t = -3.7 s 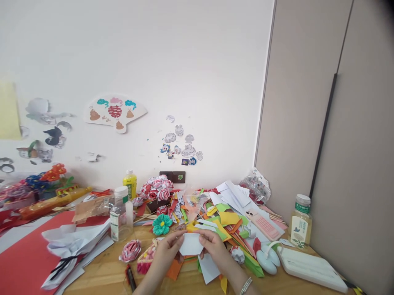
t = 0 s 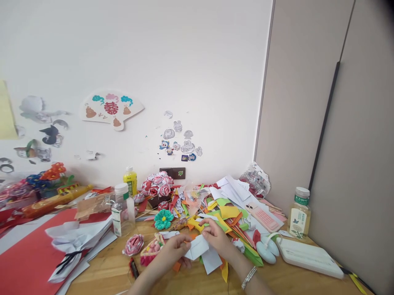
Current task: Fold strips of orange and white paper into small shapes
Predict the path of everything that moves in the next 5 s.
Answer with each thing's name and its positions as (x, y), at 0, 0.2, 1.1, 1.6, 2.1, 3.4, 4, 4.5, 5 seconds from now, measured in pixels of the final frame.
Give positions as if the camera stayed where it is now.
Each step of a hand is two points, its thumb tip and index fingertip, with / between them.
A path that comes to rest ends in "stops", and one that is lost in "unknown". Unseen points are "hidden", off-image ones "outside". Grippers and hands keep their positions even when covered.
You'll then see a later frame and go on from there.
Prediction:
white paper strip: (198, 247) (199, 256) (194, 234) (195, 236) (193, 235) (194, 241) (194, 243) (194, 240) (192, 238)
left hand: (195, 243)/(195, 248) (199, 251)/(194, 257) (192, 234)/(186, 238) (191, 237)/(191, 231) (189, 234)/(189, 225) (193, 234)/(193, 239) (194, 238)/(196, 235) (190, 235)/(195, 230) (189, 232)/(193, 228)
right hand: (202, 232)/(200, 226) (199, 235)/(195, 231) (202, 236)/(198, 238) (201, 235)/(196, 229) (201, 233)/(196, 226) (199, 233)/(196, 243) (199, 234)/(197, 247) (202, 230)/(198, 241) (198, 238)/(195, 236)

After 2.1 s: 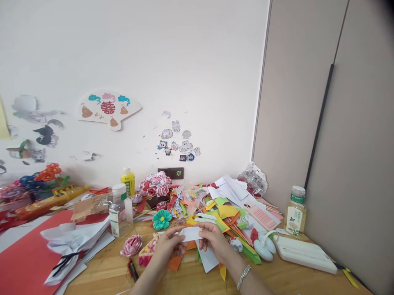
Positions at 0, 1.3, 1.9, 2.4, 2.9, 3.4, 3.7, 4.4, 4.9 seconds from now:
white paper strip: (191, 234) (192, 241) (193, 242) (192, 240) (191, 238) (192, 235) (193, 237) (192, 241) (192, 242)
left hand: (188, 234)/(187, 224) (192, 233)/(192, 239) (192, 237)/(195, 234) (188, 235)/(193, 229) (188, 231)/(192, 227) (188, 234)/(191, 226) (189, 234)/(192, 230) (193, 239)/(192, 238) (193, 238)/(190, 241)
right hand: (199, 232)/(194, 225) (197, 233)/(194, 242) (197, 233)/(195, 246) (200, 230)/(196, 240) (197, 237)/(194, 236) (199, 232)/(193, 227) (201, 230)/(194, 228) (195, 237)/(192, 239) (195, 238)/(193, 240)

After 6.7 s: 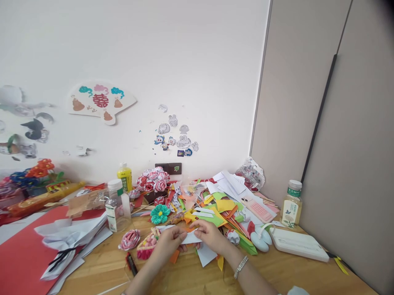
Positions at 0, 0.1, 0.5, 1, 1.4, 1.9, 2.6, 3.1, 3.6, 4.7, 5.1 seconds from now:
white paper strip: (191, 238) (191, 236) (190, 235) (188, 234) (187, 231) (187, 233) (185, 236) (184, 234) (184, 234) (183, 231) (183, 230)
left hand: (190, 232)/(187, 238) (189, 232)/(187, 237) (187, 229)/(185, 235) (187, 232)/(186, 230) (185, 227)/(185, 230) (183, 224)/(183, 233) (181, 221)/(180, 236) (178, 219)/(177, 234) (189, 228)/(183, 238) (177, 220)/(183, 225) (183, 223)/(180, 230)
right hand: (194, 232)/(190, 227) (196, 230)/(191, 224) (194, 233)/(191, 227) (193, 233)/(189, 230) (190, 233)/(189, 233) (190, 232)/(188, 237) (189, 235)/(187, 243) (188, 236)/(190, 247) stops

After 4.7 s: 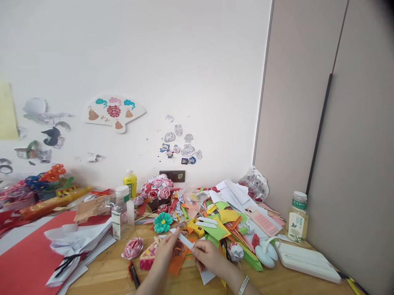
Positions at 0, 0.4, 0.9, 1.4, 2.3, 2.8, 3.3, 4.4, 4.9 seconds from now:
left hand: (181, 229)/(186, 235) (186, 232)/(184, 240) (195, 238)/(189, 250) (194, 238)/(189, 250) (182, 228)/(182, 245) (181, 228)/(185, 244) unknown

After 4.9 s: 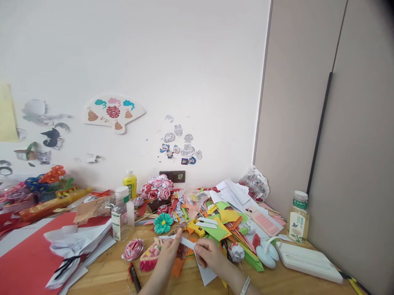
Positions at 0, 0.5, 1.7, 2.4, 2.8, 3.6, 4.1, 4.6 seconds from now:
left hand: (183, 229)/(185, 251) (187, 231)/(191, 255) (178, 227)/(177, 239) (180, 228)/(178, 236) (178, 228)/(176, 238) (179, 229)/(178, 234) (179, 228)/(177, 236) (179, 227)/(177, 238)
right hand: (194, 245)/(200, 260) (195, 244)/(199, 258) (198, 238)/(204, 253) (197, 239)/(204, 251) (197, 239)/(203, 251) (198, 239)/(203, 251) (197, 239)/(202, 251) (195, 241)/(201, 254)

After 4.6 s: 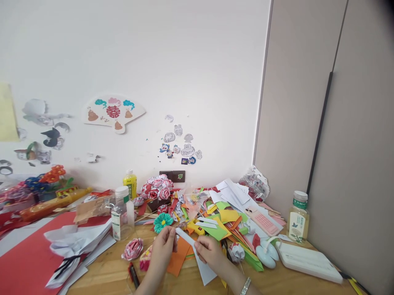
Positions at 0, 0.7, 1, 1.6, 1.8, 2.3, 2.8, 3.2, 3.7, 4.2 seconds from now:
white paper strip: (188, 238) (187, 236) (186, 238) (185, 240) (185, 242) (185, 245) (195, 223) (207, 221) (213, 223) (213, 223)
white paper rectangle: (206, 268) (206, 268) (206, 268) (206, 268) (206, 268) (206, 268) (206, 268) (206, 268) (203, 261) (201, 244)
left hand: (178, 227)/(176, 238) (186, 230)/(183, 239) (189, 233)/(182, 246) (192, 238)/(187, 250) (187, 233)/(185, 250) (177, 228)/(183, 237) (166, 224)/(177, 230) (167, 223)/(177, 231) (184, 234)/(185, 242) (184, 235)/(185, 242)
right hand: (195, 241)/(201, 254) (192, 247)/(197, 259) (191, 248)/(196, 259) (191, 250)/(197, 261) (192, 252)/(197, 261) (194, 256)/(198, 264) (201, 234)/(203, 244) (205, 227)/(200, 230) (198, 259)/(198, 242) (203, 248)/(196, 234)

